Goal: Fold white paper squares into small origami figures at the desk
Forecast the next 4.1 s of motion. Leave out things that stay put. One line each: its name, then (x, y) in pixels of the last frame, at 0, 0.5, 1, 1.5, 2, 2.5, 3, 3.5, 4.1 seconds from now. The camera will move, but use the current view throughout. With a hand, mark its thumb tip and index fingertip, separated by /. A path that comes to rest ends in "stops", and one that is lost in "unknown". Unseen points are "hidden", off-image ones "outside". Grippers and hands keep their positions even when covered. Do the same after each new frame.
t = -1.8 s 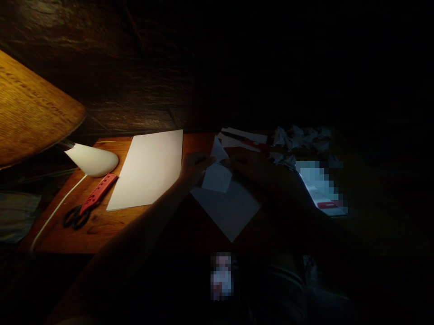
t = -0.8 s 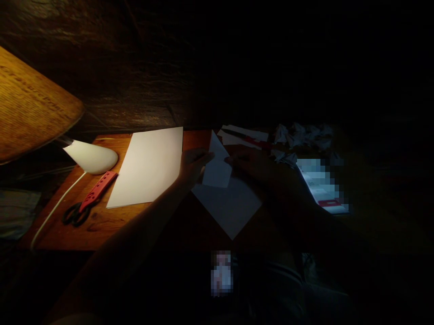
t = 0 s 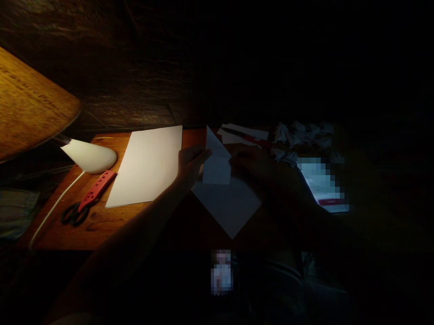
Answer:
folded white origami paper: (216, 162) (216, 162) (217, 162) (216, 164) (225, 179) (227, 185) (221, 178) (222, 187) (221, 183)
left hand: (213, 151)/(203, 161) (213, 149)/(202, 162) (213, 150)/(203, 162) (213, 150)/(202, 162) (227, 165)/(215, 173) (232, 172)/(215, 177) (224, 163)/(211, 170) (222, 155)/(212, 165) (224, 158)/(213, 165)
right hand: (229, 162)/(234, 164) (228, 159)/(235, 163) (228, 158)/(235, 161) (228, 160)/(234, 161) (224, 154)/(234, 162) (230, 151)/(238, 159) (220, 157)/(229, 164) (212, 169)/(225, 176) (216, 165)/(224, 171)

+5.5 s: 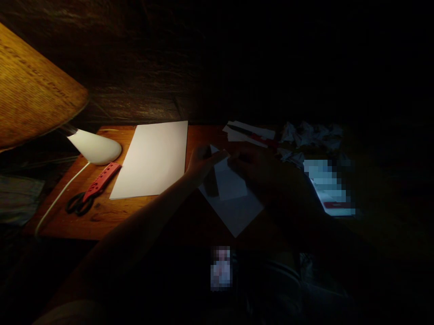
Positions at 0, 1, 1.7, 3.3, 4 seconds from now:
folded white origami paper: (229, 177) (226, 171) (225, 170) (223, 169) (223, 161)
left hand: (230, 151)/(217, 157) (226, 150)/(215, 156) (214, 141)/(203, 152) (208, 134)/(197, 150) (226, 160)/(228, 158)

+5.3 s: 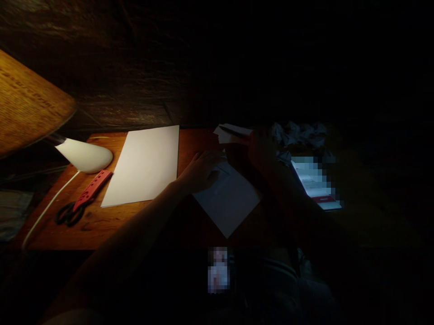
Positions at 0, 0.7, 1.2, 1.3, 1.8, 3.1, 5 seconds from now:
folded white origami paper: (218, 175) (218, 171) (217, 170) (217, 171) (217, 172) (208, 165) (208, 175)
red-handled pointed scissors: (250, 138) (261, 162) (260, 164) (259, 164) (257, 158) (248, 136) (252, 137)
left hand: (215, 173)/(226, 162) (212, 173)/(224, 166) (212, 173)/(224, 167) (212, 173)/(224, 167) (211, 173)/(224, 166) (210, 171)/(217, 160) (211, 160)/(205, 148)
right hand: (248, 138)/(250, 137) (268, 166)/(265, 165) (263, 169)/(258, 170) (263, 169)/(257, 169) (260, 165)/(257, 165) (249, 136)/(248, 136) unknown

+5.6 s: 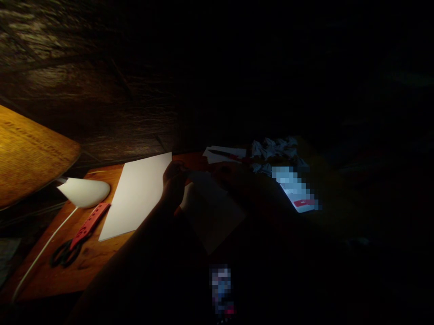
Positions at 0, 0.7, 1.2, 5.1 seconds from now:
folded white origami paper: (197, 188) (204, 184) (215, 173) (211, 177)
right hand: (212, 174)/(215, 176) (212, 175)/(215, 174) (222, 160)/(226, 160) (216, 169)/(219, 168)

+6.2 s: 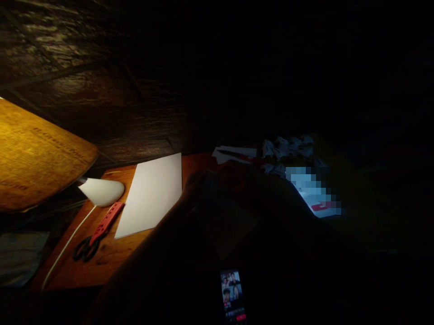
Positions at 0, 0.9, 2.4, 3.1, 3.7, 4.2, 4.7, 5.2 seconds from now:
folded white origami paper: (212, 188) (215, 188) (218, 187) (219, 183) (213, 185) (213, 186) (213, 186) (216, 190)
right hand: (220, 184)/(218, 181) (219, 183)/(219, 181) (221, 193)/(221, 185) (217, 187)/(217, 179) (220, 175)/(220, 178) (220, 173)/(221, 179) (220, 178)/(225, 181) (220, 183)/(223, 186)

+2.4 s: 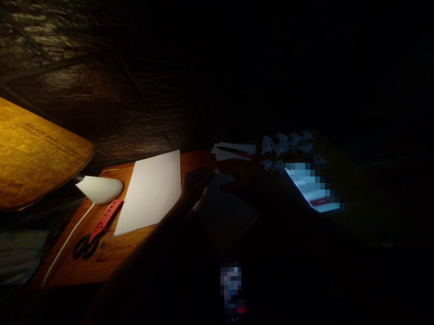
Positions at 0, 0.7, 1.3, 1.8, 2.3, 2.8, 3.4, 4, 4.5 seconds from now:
left hand: (215, 173)/(209, 181) (221, 178)/(214, 183) (214, 172)/(206, 180) (214, 173)/(207, 179) (214, 174)/(207, 180) (218, 180)/(215, 183) (220, 180)/(214, 183) (214, 175)/(208, 179) (216, 177)/(209, 181)
right hand: (221, 189)/(220, 182) (217, 184)/(216, 175) (219, 171)/(219, 175) (219, 169)/(220, 176) (219, 174)/(225, 177) (219, 180)/(223, 182) (219, 179)/(225, 183) (224, 165)/(225, 175) (219, 176)/(226, 181)

